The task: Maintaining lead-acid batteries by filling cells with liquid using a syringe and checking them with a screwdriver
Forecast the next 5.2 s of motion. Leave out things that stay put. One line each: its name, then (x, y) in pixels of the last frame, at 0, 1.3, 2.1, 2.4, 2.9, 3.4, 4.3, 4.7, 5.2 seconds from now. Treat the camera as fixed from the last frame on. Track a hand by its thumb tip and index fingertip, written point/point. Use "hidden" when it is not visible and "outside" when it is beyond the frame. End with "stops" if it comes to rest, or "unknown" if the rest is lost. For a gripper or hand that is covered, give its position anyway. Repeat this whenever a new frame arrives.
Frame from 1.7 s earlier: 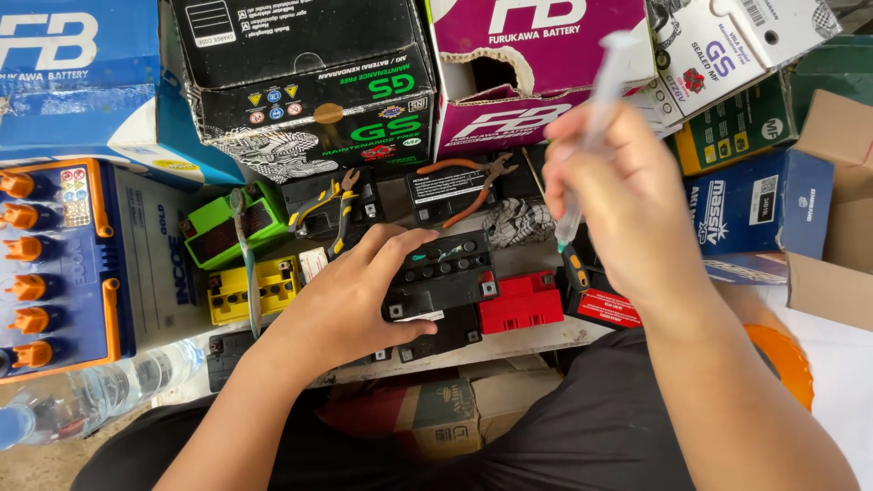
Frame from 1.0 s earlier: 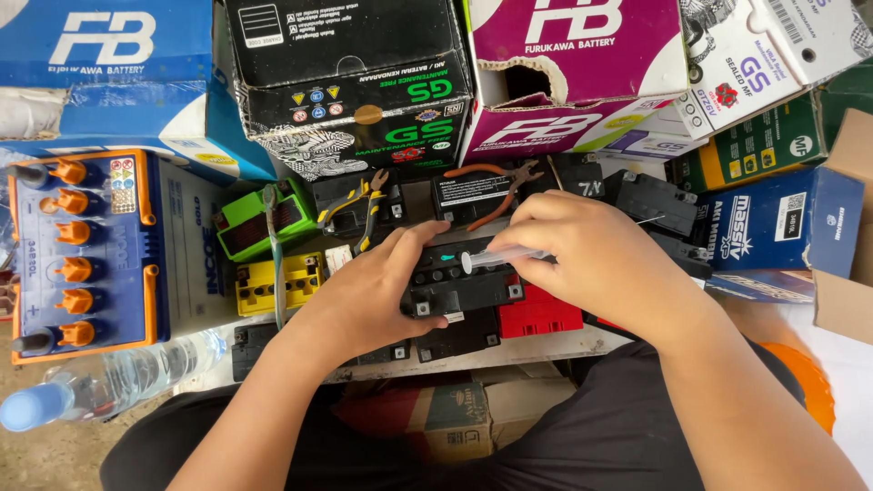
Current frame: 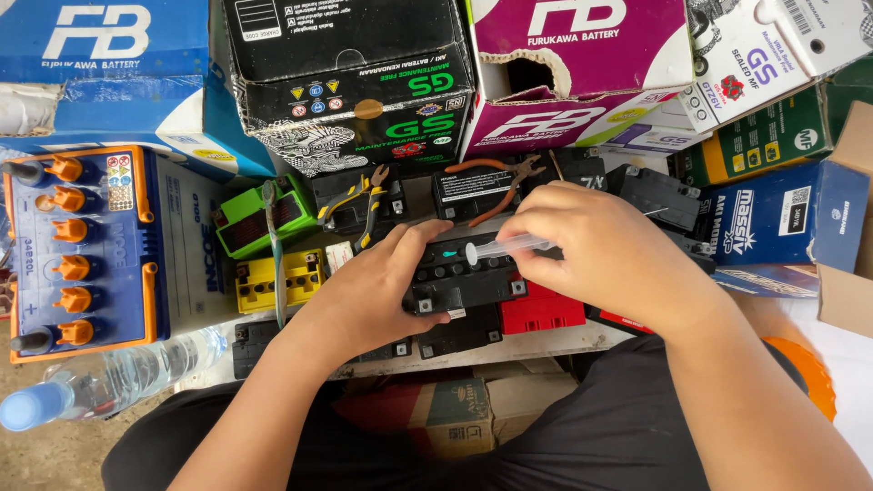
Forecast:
clear plastic syringe: (513, 247) (518, 272) (528, 279) (554, 232) (562, 249) (498, 299) (491, 276) (489, 268) (486, 265)
left hand: (439, 323)/(443, 227) (438, 322)/(445, 227) (436, 323)/(441, 229) (437, 325)/(450, 215) (364, 367)/(299, 285) (430, 422)/(390, 383) (470, 299)/(452, 255) (445, 283)/(440, 254) (455, 293)/(444, 260)
right hand: (522, 257)/(511, 242) (535, 280)/(506, 247) (546, 293)/(512, 266) (542, 264)/(541, 214) (515, 269)/(538, 226) (459, 316)/(489, 303) (471, 282)/(477, 258) (472, 274)/(480, 253) (464, 262)/(477, 253)

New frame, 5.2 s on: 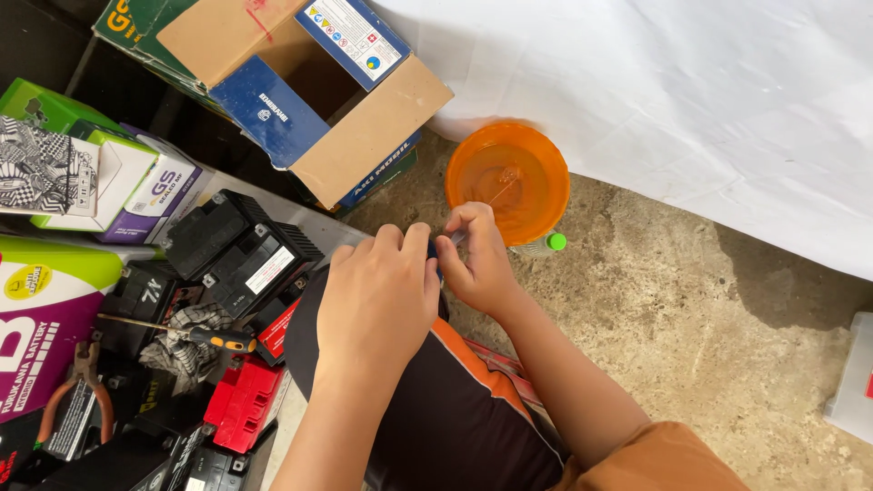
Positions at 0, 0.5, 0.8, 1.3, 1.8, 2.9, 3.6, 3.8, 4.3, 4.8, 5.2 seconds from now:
clear plastic syringe: (458, 239) (490, 241) (513, 242) (557, 245) (475, 287) (486, 307) (484, 330) stops
white battery cover strip: (320, 234) (320, 234) (320, 234) (320, 234) (320, 234) (320, 234) (320, 290) (327, 289) (294, 318) (326, 300) (347, 295)
black-and-white patterned rag: (184, 344) (184, 344) (184, 344) (184, 344) (184, 344) (184, 344) (184, 344) (184, 344) (184, 344) (481, 258) (483, 250)
left hand: (428, 264)/(417, 234) (426, 244)/(429, 226) (432, 238)/(433, 213) (524, 301)/(536, 280) (405, 387)/(414, 367) (300, 308)/(310, 299) (340, 305)/(316, 281) (340, 308)/(313, 274) (306, 345)/(276, 296) (331, 340)/(309, 287) (353, 333)/(336, 279)
right hand: (438, 236)/(450, 228) (439, 233)/(446, 222) (442, 234)/(439, 214) (563, 227)/(547, 213) (467, 347)/(440, 328) (505, 336)/(483, 329) (523, 308)/(512, 306) (527, 297)/(511, 289) (567, 256)/(556, 237) (511, 231)/(498, 220) (515, 232)/(506, 217)

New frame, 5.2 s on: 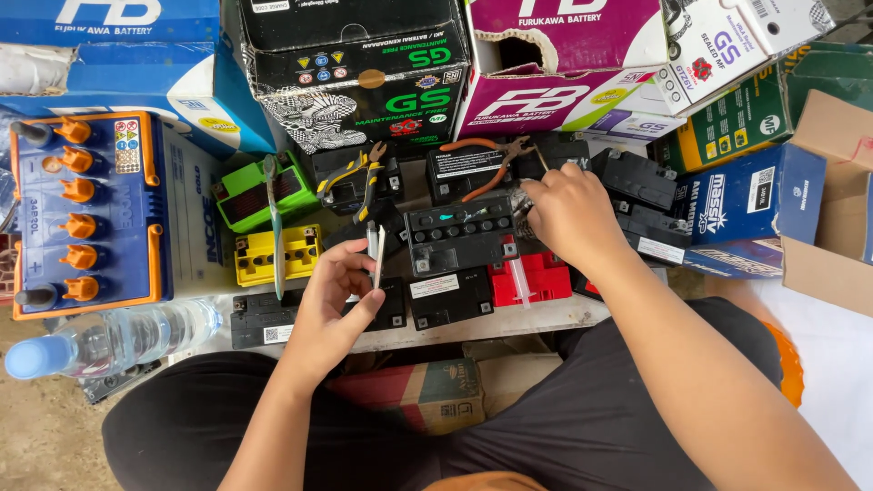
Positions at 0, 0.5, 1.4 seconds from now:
white battery cover strip: (379, 256) (388, 253) (396, 249)
black-and-white patterned rag: (524, 205) (534, 200) (542, 223)
right hand: (539, 205)/(531, 190) (552, 196)/(550, 182) (559, 210)/(551, 212)

